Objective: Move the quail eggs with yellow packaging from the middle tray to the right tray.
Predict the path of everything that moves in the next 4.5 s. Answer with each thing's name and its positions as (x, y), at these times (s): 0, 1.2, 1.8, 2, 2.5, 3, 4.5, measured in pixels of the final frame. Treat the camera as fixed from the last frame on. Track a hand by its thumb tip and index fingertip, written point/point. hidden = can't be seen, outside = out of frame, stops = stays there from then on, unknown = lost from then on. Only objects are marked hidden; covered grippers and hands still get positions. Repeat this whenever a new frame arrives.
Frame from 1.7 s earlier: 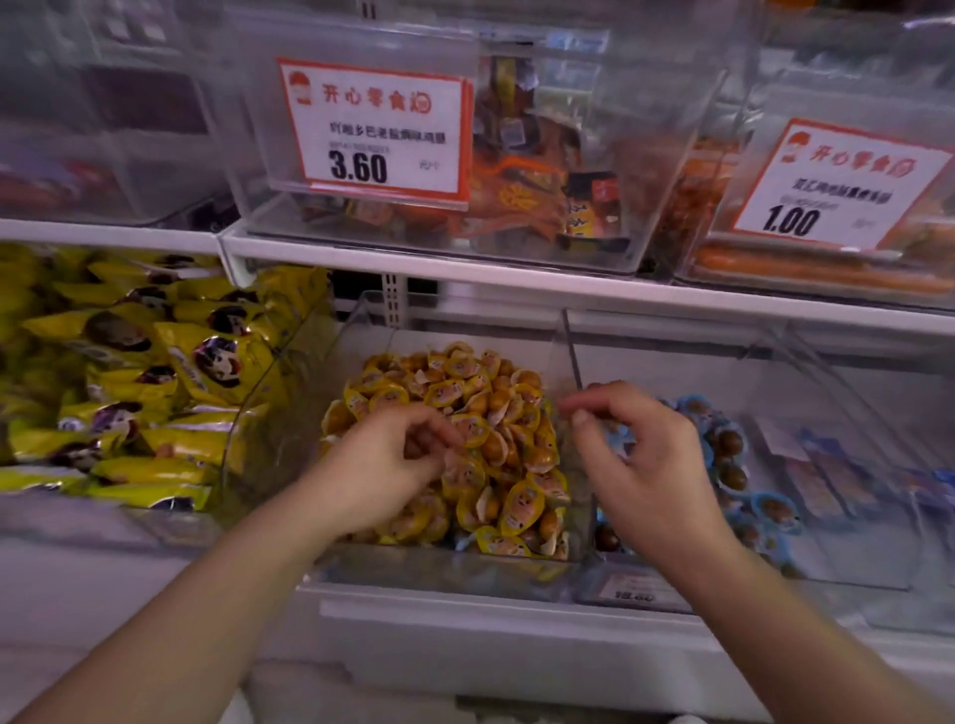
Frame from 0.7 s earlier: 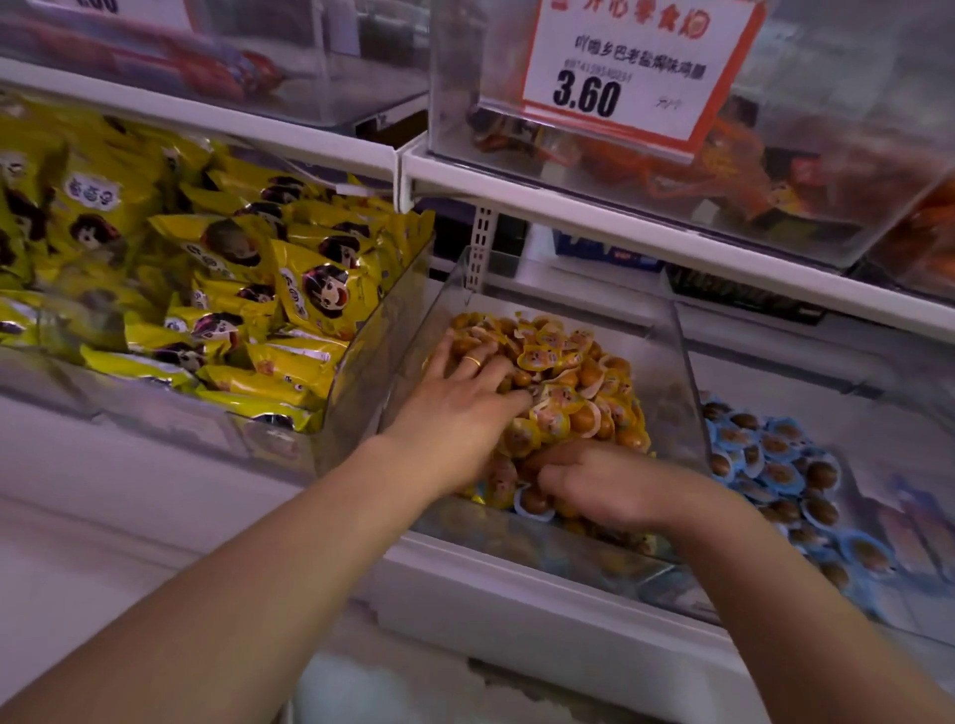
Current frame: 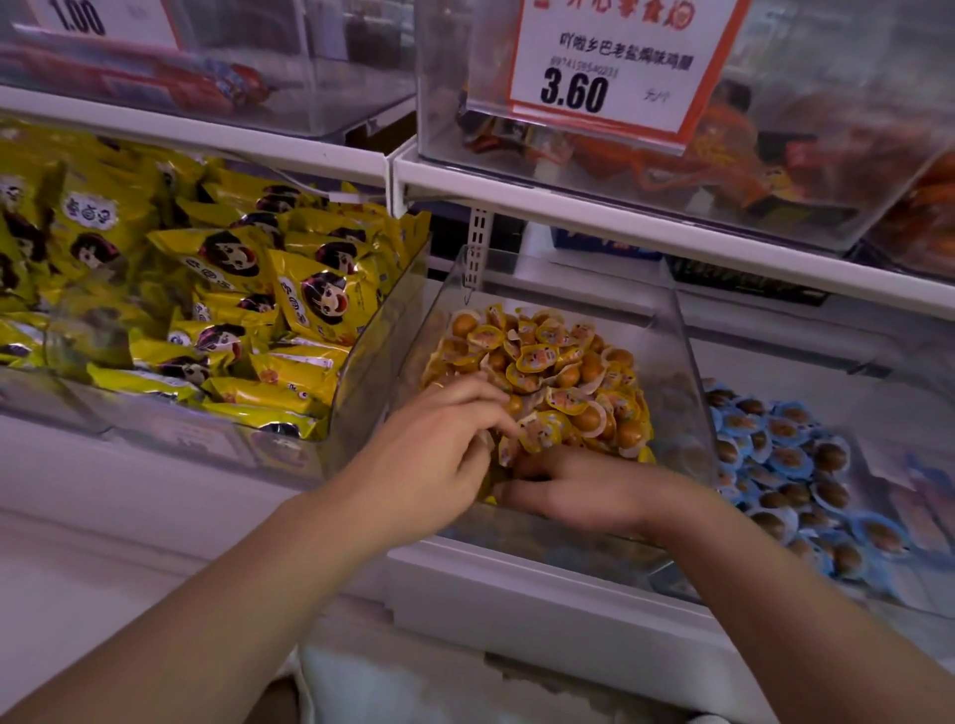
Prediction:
bunch of blue quail egg packets: hidden (561, 407) (550, 411) (546, 424) (551, 420) (580, 426) hidden
left hand: (482, 432)/(520, 431) (565, 429)/(554, 374) (501, 387)/(511, 377) (528, 394)/(534, 386) (538, 389)/(538, 384) (560, 376)/(559, 370) (590, 512)/(607, 502)
right hand: (493, 491)/(513, 511) (571, 359)/(517, 373) (567, 400)/(543, 384) (545, 399)/(518, 399) (558, 393)/(544, 374) (587, 361)/(536, 391) (734, 418)/(707, 426)

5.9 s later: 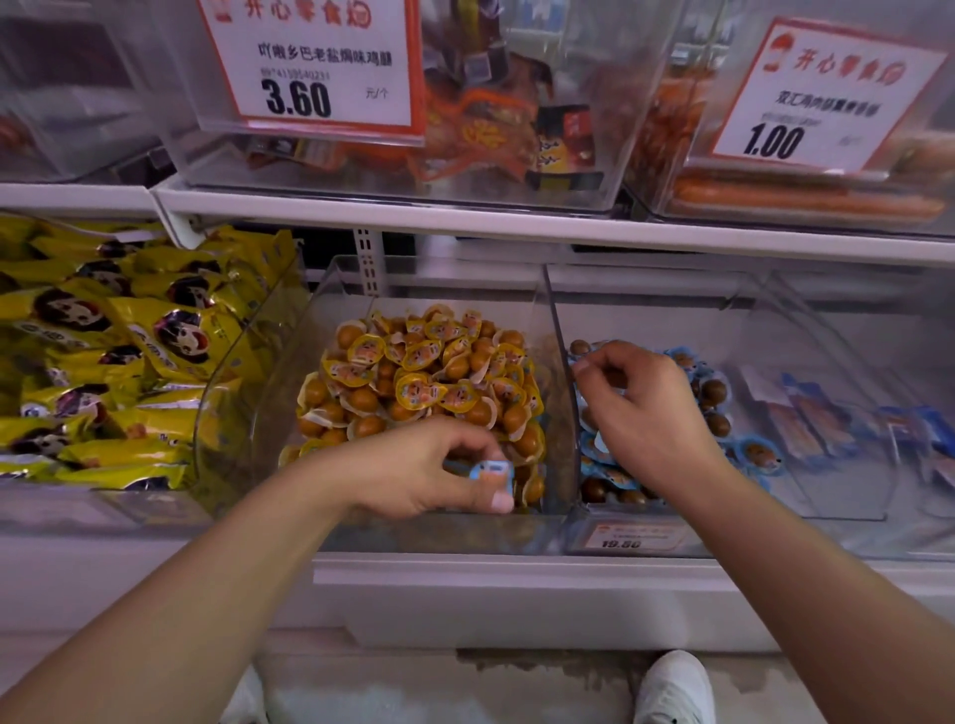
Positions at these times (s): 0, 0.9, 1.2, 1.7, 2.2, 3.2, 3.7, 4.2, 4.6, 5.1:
blue quail egg packet: (491, 479) (370, 369) (451, 394) (635, 382) hidden hidden hidden hidden hidden hidden
left hand: (516, 498)/(505, 485) (368, 347)/(386, 350) (467, 386)/(462, 314) (476, 416)/(499, 401) (542, 467)/(543, 402) (475, 476)/(485, 436) (554, 468)/(539, 476) (562, 514)/(558, 479) (600, 514)/(582, 476) (596, 495)/(555, 494)
right hand: (585, 359)/(576, 384) (465, 374)/(459, 353) (448, 345)/(412, 348) (646, 355)/(639, 348) (558, 369)/(556, 344) stops

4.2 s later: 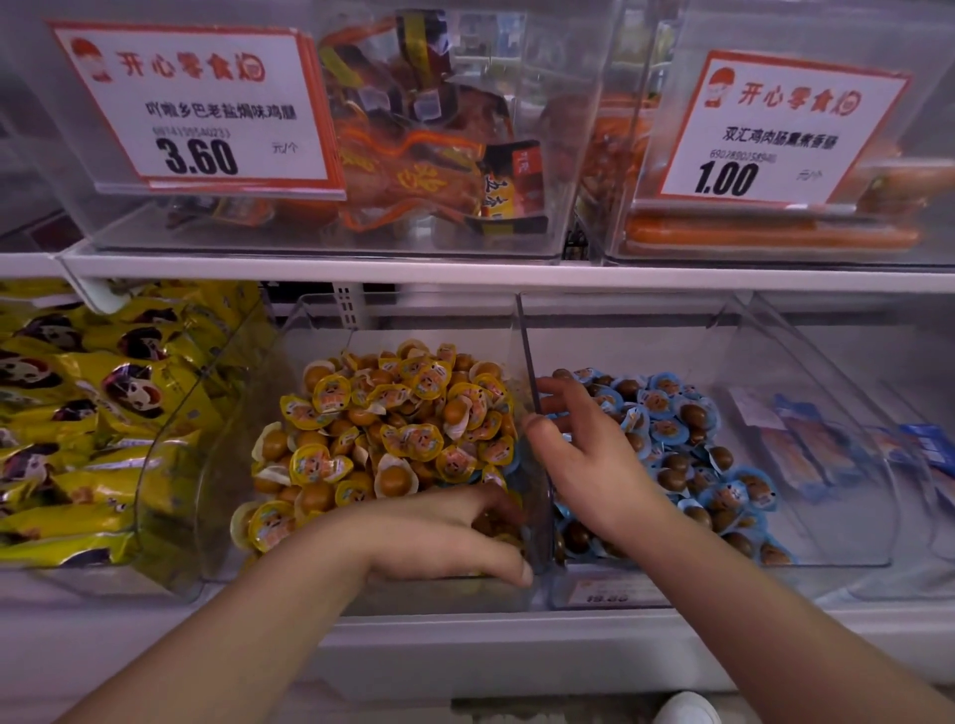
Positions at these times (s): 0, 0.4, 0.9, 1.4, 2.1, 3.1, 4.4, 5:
bunch of blue quail egg packets: hidden hidden hidden (498, 523) (393, 403) (381, 448) (646, 389) hidden
bunch of yellow quail egg packets: hidden hidden hidden hidden (327, 418) (327, 454) hidden hidden
left hand: (536, 576)/(537, 528) (578, 575)/(563, 523) (571, 553)/(533, 546) (551, 558)/(535, 563) (330, 347)/(382, 371) (327, 376)/(370, 394) (453, 433)/(472, 415) (475, 495)/(470, 468)
right hand: (528, 413)/(528, 380) (529, 410)/(528, 377) (527, 410)/(528, 379) (528, 412)/(526, 378) (341, 427)/(393, 352) (375, 406)/(354, 427) (640, 372)/(627, 355) (538, 408)/(529, 368)

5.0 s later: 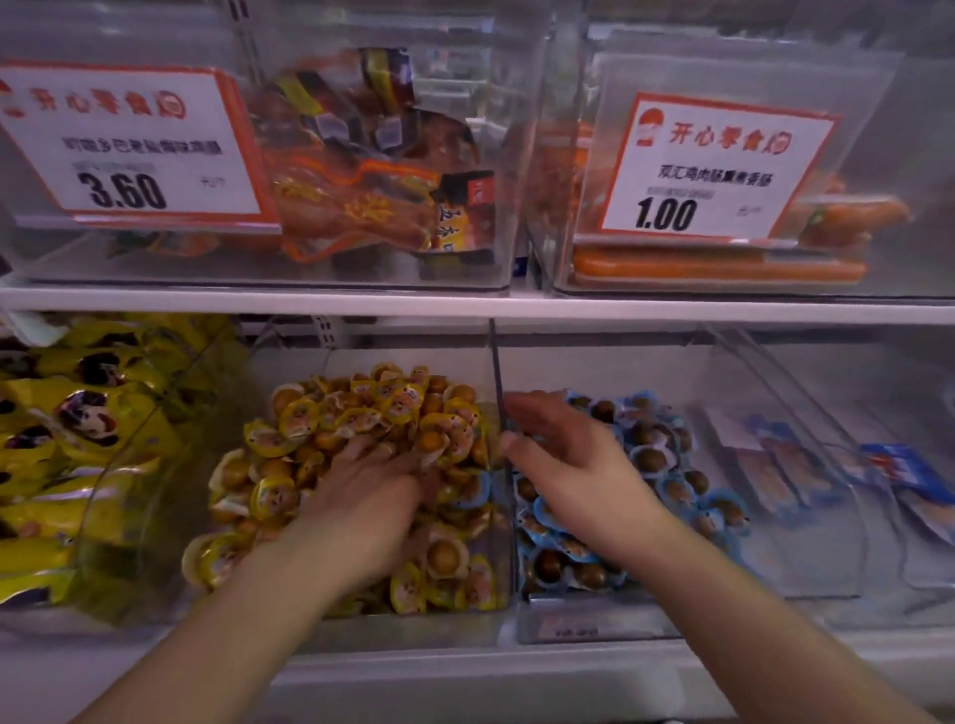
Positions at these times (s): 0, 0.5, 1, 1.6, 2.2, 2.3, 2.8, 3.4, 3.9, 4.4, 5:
bunch of blue quail egg packets: (476, 491) (476, 491) (473, 489) (474, 496) (389, 467) (368, 465) (354, 493) (578, 415) hidden hidden hidden
left hand: (443, 523)/(441, 495) (448, 514)/(479, 476) (494, 535)/(472, 459) (498, 517)/(499, 493) (393, 438)/(421, 430) (375, 437)/(397, 422) (401, 480)/(387, 389) (416, 483)/(436, 465) (477, 514)/(486, 464) (475, 515)/(474, 510) (450, 534)/(476, 503)
right hand: (502, 435)/(497, 394) (493, 449)/(485, 390) (490, 449)/(482, 385) (488, 445)/(483, 387) (502, 418)/(486, 385) (472, 414)/(452, 386) (361, 425)/(320, 424) (568, 379)/(574, 371) (488, 431)/(497, 390) stops

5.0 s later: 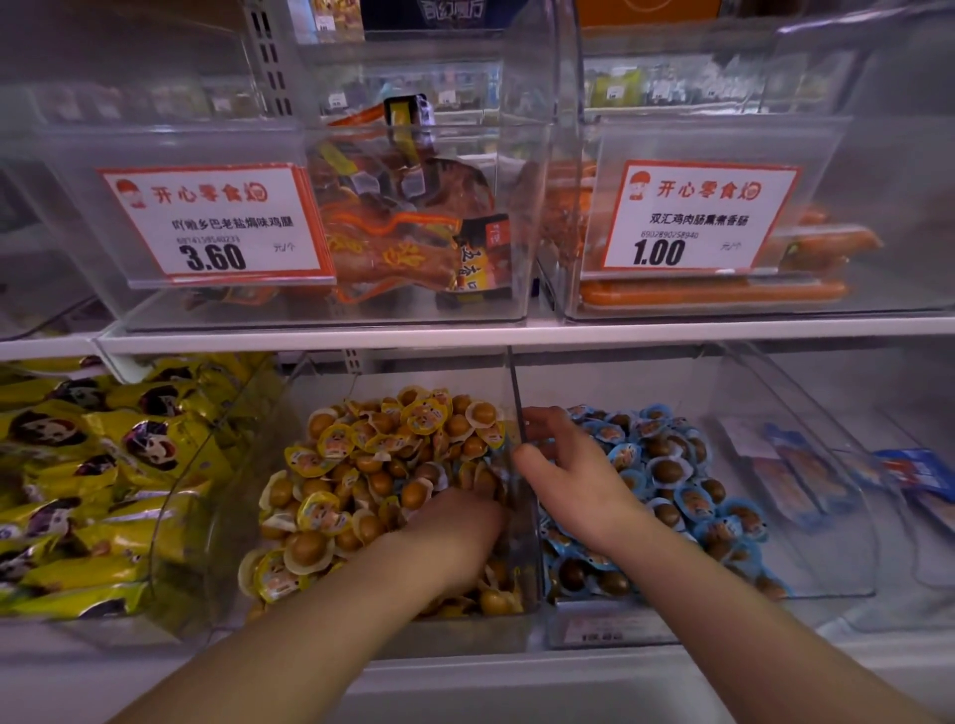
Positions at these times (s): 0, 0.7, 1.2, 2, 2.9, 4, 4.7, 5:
bunch of blue quail egg packets: hidden (366, 472) (357, 499) (484, 493) hidden hidden hidden hidden
bunch of blue quail egg packets: hidden hidden hidden hidden hidden hidden (496, 502) (411, 435)
left hand: (477, 546)/(501, 517) (370, 441)/(394, 444) (343, 457)/(376, 443) (379, 509)/(395, 467) (446, 482)/(452, 458) (492, 518)/(495, 493) (511, 515)/(513, 471) (426, 415)/(433, 423)
right hand: (516, 445)/(514, 410) (506, 423)/(502, 381) (345, 460)/(332, 458) (442, 416)/(434, 413) (574, 441)/(554, 438) (553, 456)/(535, 443) (568, 461)/(551, 453) (593, 444)/(573, 438)

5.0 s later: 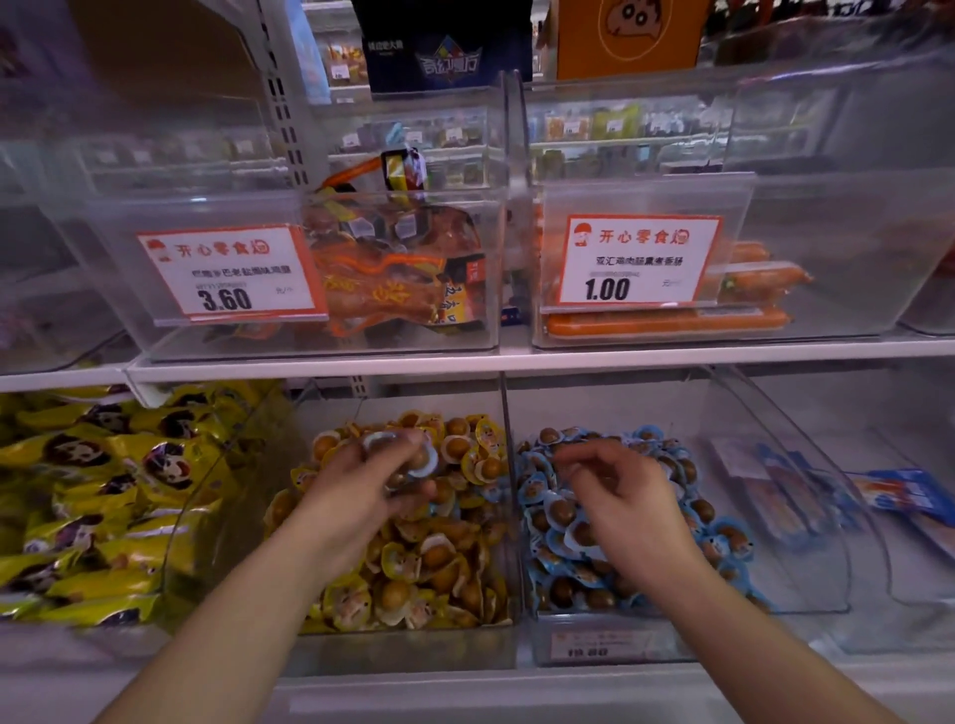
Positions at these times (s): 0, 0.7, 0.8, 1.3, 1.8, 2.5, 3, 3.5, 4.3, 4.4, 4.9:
bunch of blue quail egg packets: (404, 455) (364, 533) (377, 506) (579, 398) hidden hidden hidden hidden hidden hidden hidden
bunch of yellow quail egg packets: hidden hidden hidden hidden hidden hidden (470, 470) (325, 504) hidden hidden hidden
blue quail egg packet: hidden hidden hidden hidden hidden hidden hidden hidden (381, 587) (383, 586) (368, 482)
blue quail egg packet: hidden hidden hidden hidden hidden hidden hidden (383, 502) (403, 508) (406, 509) (417, 512)
left hand: (418, 437)/(425, 444) (373, 519)/(381, 479) (369, 514)/(378, 444) (366, 495)/(390, 475) (485, 525)/(493, 487) (506, 550)/(512, 505) (477, 491)/(492, 481) (316, 465)/(344, 450) (402, 581)/(382, 530) (403, 580)/(388, 538) (366, 466)/(349, 484)
right hand: (575, 463)/(556, 457) (353, 463)/(318, 476) (358, 463)/(343, 458) (556, 392)/(552, 398) (502, 457)/(492, 422) (502, 457)/(499, 418) (502, 456)/(499, 417) (372, 507)/(358, 466) (411, 507)/(391, 455) (401, 491)/(394, 447) (415, 468)/(391, 478)

